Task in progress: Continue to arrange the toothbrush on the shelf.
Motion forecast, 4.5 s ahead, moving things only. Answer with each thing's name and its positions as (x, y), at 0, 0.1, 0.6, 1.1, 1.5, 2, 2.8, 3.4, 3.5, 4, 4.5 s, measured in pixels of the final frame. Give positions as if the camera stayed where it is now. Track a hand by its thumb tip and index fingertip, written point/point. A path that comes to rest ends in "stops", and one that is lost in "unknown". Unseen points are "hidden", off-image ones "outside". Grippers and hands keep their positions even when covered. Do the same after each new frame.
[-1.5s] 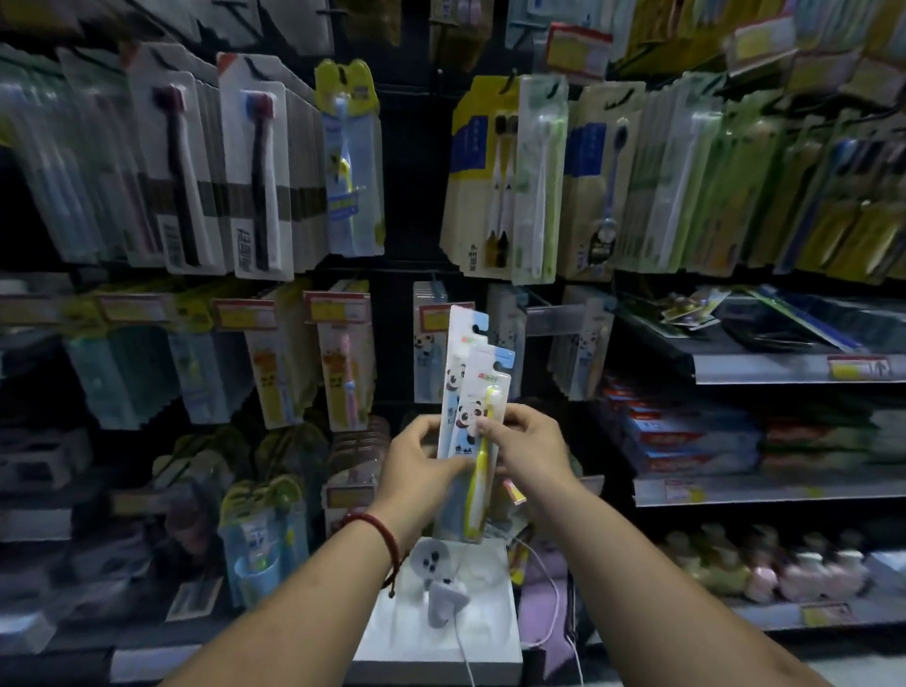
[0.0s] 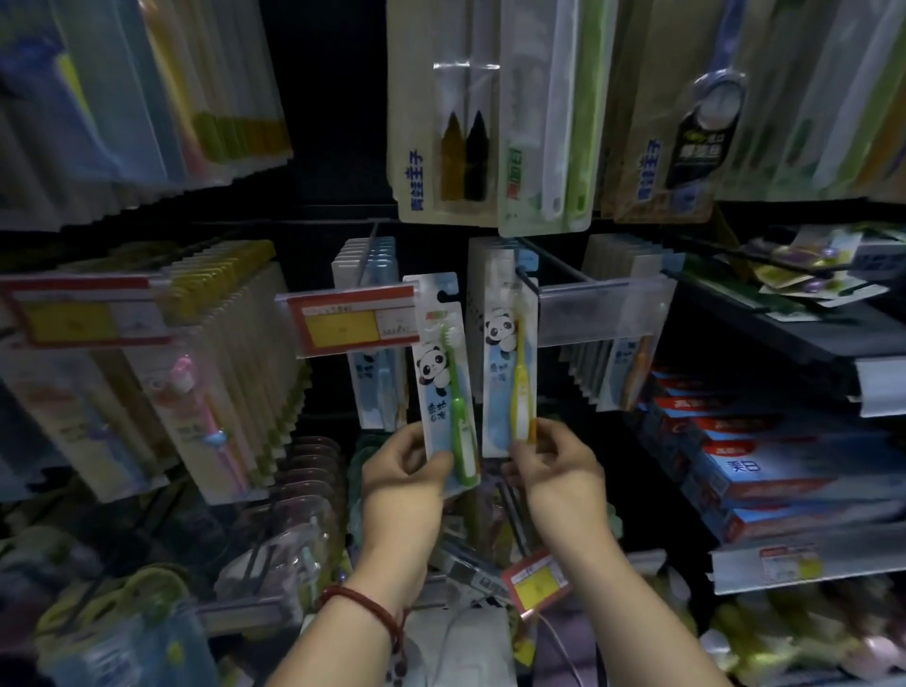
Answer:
panda pack with green toothbrush: (444, 385) (443, 384) (456, 396) (550, 405) (625, 382) (666, 356) (655, 334) stops
yellow-topped blue pack with blue toothbrush: (71, 78) (71, 78) (71, 78) (71, 78) (71, 78) (71, 78) (71, 78) (71, 78) (71, 78) (71, 78) (145, 13)
left hand: (446, 454)/(454, 429) (443, 449)/(450, 430) (452, 447)/(455, 431) (530, 485)/(533, 440) (602, 473)/(597, 405) (633, 440)/(628, 380) (543, 531)/(536, 457) outside outside outside outside
right hand: (516, 439)/(516, 423) (512, 436)/(520, 422) (488, 476)/(480, 456) (569, 496)/(560, 470) (630, 463)/(630, 436) (666, 439)/(666, 407) (624, 526)/(621, 444) outside outside outside outside

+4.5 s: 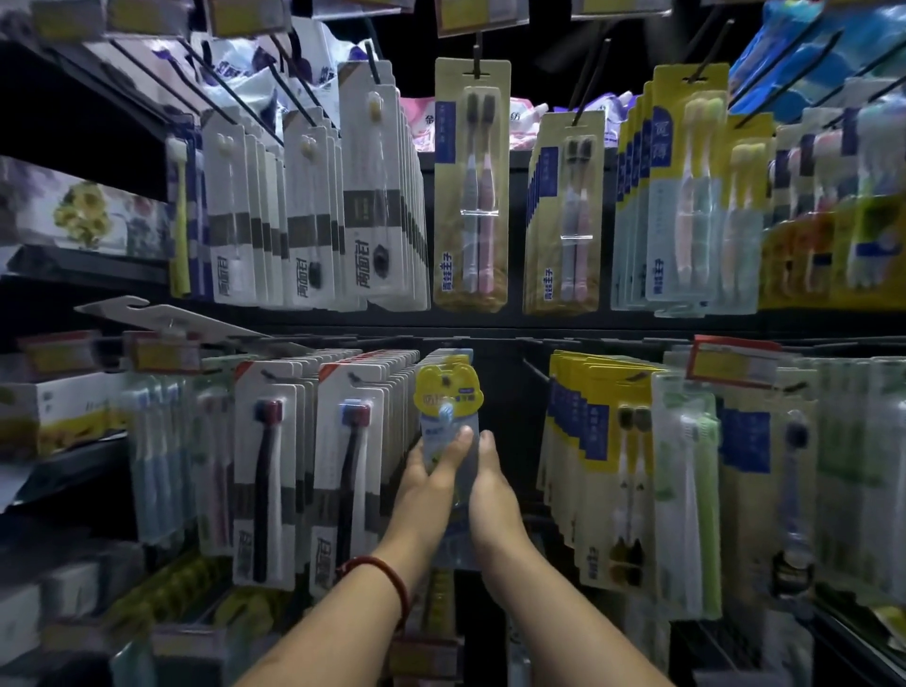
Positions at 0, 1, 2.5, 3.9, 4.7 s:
yellow-topped blue pack with blue toothbrush: (449, 460) (450, 474) outside outside outside
left hand: (466, 429)/(451, 427) (467, 423)/(478, 441) outside outside outside
right hand: (480, 427)/(470, 435) (479, 429)/(426, 461) outside outside outside

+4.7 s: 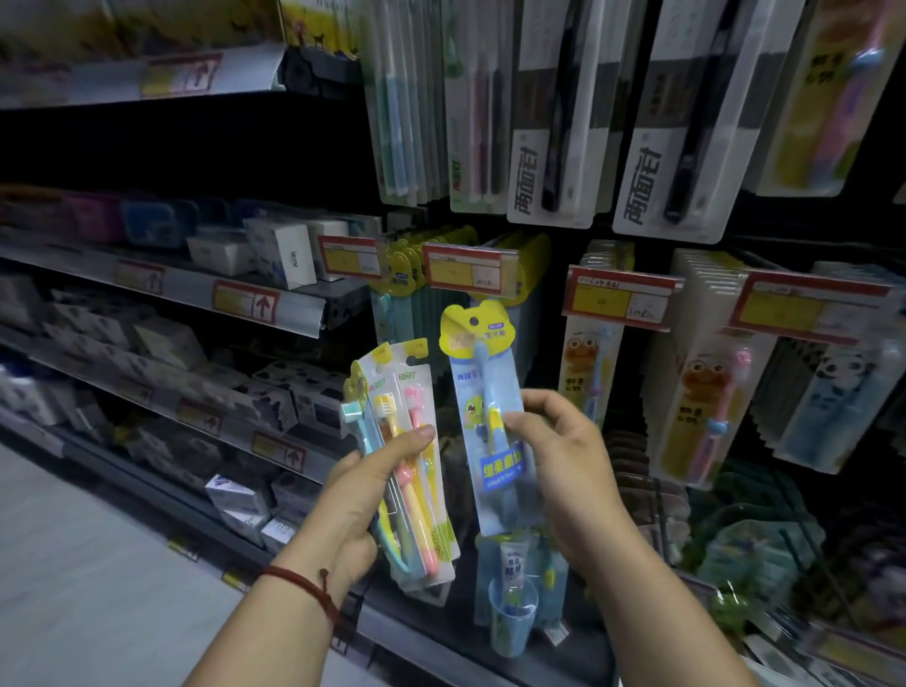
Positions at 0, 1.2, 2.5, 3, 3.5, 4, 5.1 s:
yellow-topped blue pack with blue toothbrush: (491, 418) (489, 362) (487, 370) (489, 338) stops
yellow-topped blue pack with teal toothbrush: (379, 475) (380, 469) (377, 465) (373, 470) (454, 486) (490, 463) (534, 453)
orange cartoon pack with pink toothbrush: (422, 467) (428, 451) (412, 439) (416, 445) (555, 500) (621, 443) (633, 388)
orange cartoon pack with yellow-orange toothbrush: (403, 479) (405, 467) (402, 459) (401, 463) (490, 483) (525, 464) (565, 468)
left hand: (435, 436)/(422, 436) (434, 434)/(416, 435) (428, 422)/(408, 420) (430, 429)/(409, 422) (532, 477)/(495, 450) (557, 449)/(521, 432) (603, 470)/(577, 438)
right hand: (511, 417)/(500, 413) (510, 362)/(504, 359) (511, 365)/(502, 380) (480, 397)/(505, 388) (544, 497)/(536, 491) (618, 430)/(611, 393) (615, 476)/(599, 473)

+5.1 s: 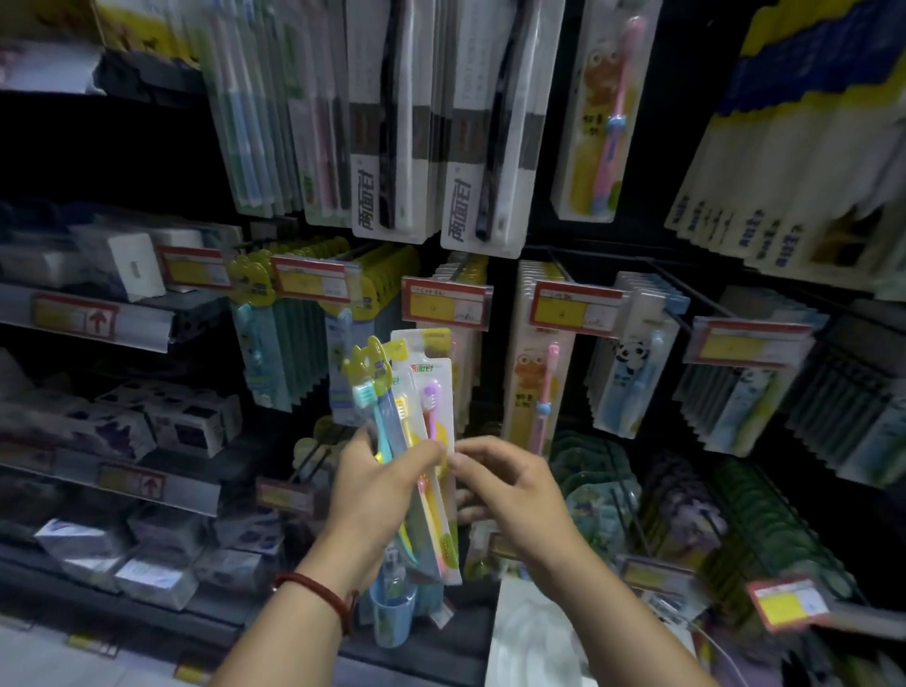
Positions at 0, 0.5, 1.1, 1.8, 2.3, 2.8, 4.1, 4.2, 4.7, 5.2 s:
yellow-topped blue pack with teal toothbrush: (386, 446) (462, 444) (453, 459) (407, 460) (367, 448) (338, 455) (324, 371) (322, 371) (323, 371) (338, 351)
orange cartoon pack with purple toothbrush: (436, 456) (512, 439) (544, 405) (539, 394) stops
orange cartoon pack with yellow-orange toothbrush: (415, 456) (478, 447) (464, 463) (429, 460) (408, 433) (437, 395) (437, 378) stops
left hand: (443, 453)/(428, 429) (509, 441)/(481, 420) (481, 459)/(447, 438) (453, 450)/(418, 436) (426, 442)/(392, 426) (406, 428)/(361, 424) (323, 421)/(322, 401) (320, 422)/(321, 401) (318, 421)/(322, 407) (324, 472)/(309, 439)
right hand: (454, 457)/(442, 456) (533, 442)/(519, 445) (575, 410)/(558, 410) (442, 500)/(445, 495) (427, 478)/(426, 483) (454, 425)/(450, 423) (355, 435)/(344, 423) (350, 435)/(339, 424) (354, 431)/(343, 430) (391, 497)/(402, 446)

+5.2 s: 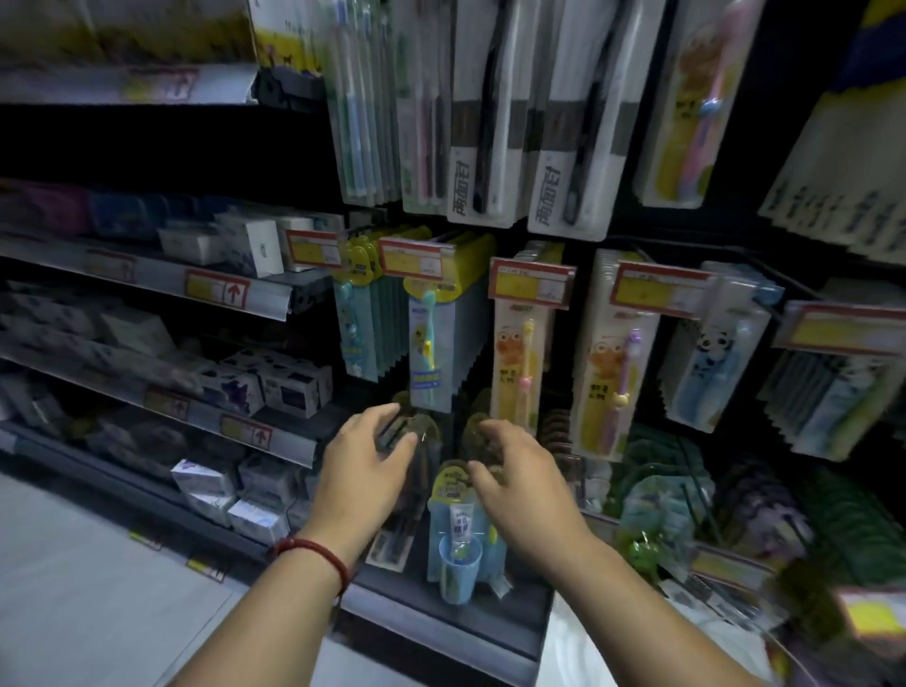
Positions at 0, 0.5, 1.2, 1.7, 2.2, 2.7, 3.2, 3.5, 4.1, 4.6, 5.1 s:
orange cartoon pack with pink toothbrush: (697, 96) (697, 96) (697, 96) (697, 96) (700, 108) (721, 93) (727, 71) (754, 44) (813, 74) (604, 521) (504, 476)
bunch of panda toothbrush packs: hidden hidden hidden hidden hidden hidden hidden hidden hidden (537, 480) (439, 455)
left hand: (412, 430)/(399, 402) (628, 351)/(576, 293) (716, 50)/(672, 117) (696, 6)/(694, 103) (686, 45)/(729, 95) (714, 17)/(754, 85) outside/(709, 82) outside/(750, 51) (795, 12)/(819, 91) (629, 457)/(624, 490) (517, 430)/(474, 444)
right hand: (470, 457)/(480, 414) (662, 357)/(668, 290) (799, 108)/(777, 124) (750, 60)/(709, 104) (782, 13)/(700, 93) (781, 34)/(701, 103) outside/(692, 53) outside/(712, 40) outside/(732, 84) (652, 426)/(566, 470) (493, 417)/(498, 437)

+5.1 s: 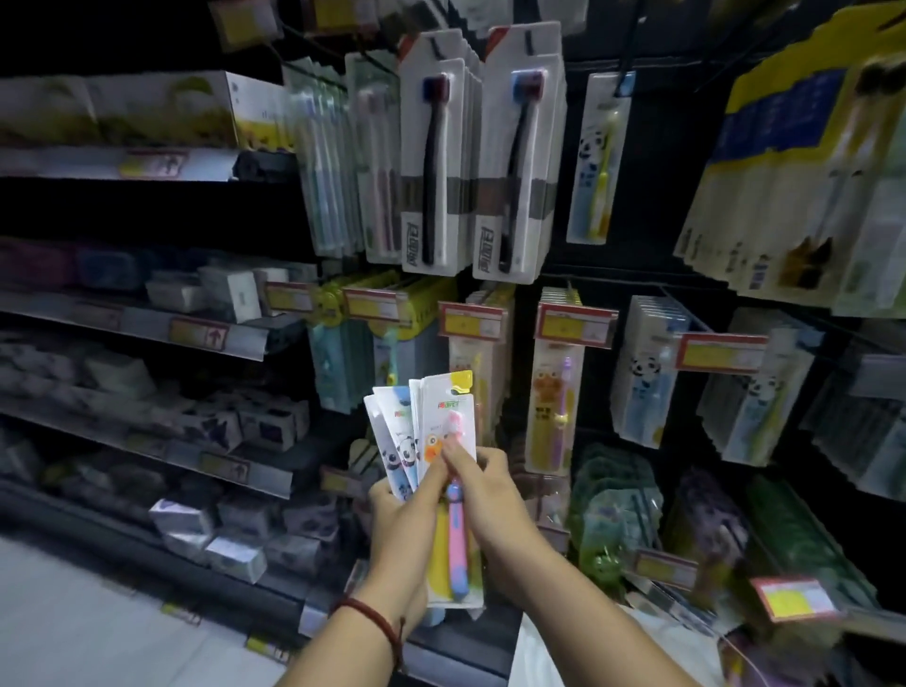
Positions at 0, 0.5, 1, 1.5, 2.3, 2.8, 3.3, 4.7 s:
orange cartoon pack with pink toothbrush: (452, 489) (429, 465) (432, 449) (445, 442) (463, 400) (470, 347) stops
orange cartoon pack with blue toothbrush: (419, 475) (395, 464) (399, 451) (401, 456) (412, 457) (431, 463) (525, 439) (552, 405)
bunch of panda toothbrush packs: (398, 475) (376, 468) (365, 464) (361, 461) (369, 462) (383, 469) (456, 470) (462, 476)
left hand: (462, 448)/(432, 464) (436, 442)/(410, 440) (426, 446)/(398, 434) (417, 453)/(390, 433) (421, 452)/(391, 432) (444, 462)/(407, 433) (494, 471)/(459, 443) (494, 477)/(470, 450)
right hand: (442, 437)/(451, 456) (420, 495)/(404, 458) (424, 469)/(422, 448) (445, 475)/(442, 448) (455, 426)/(465, 425) (438, 493)/(435, 463) (528, 466)/(530, 435) (491, 495)/(499, 478)

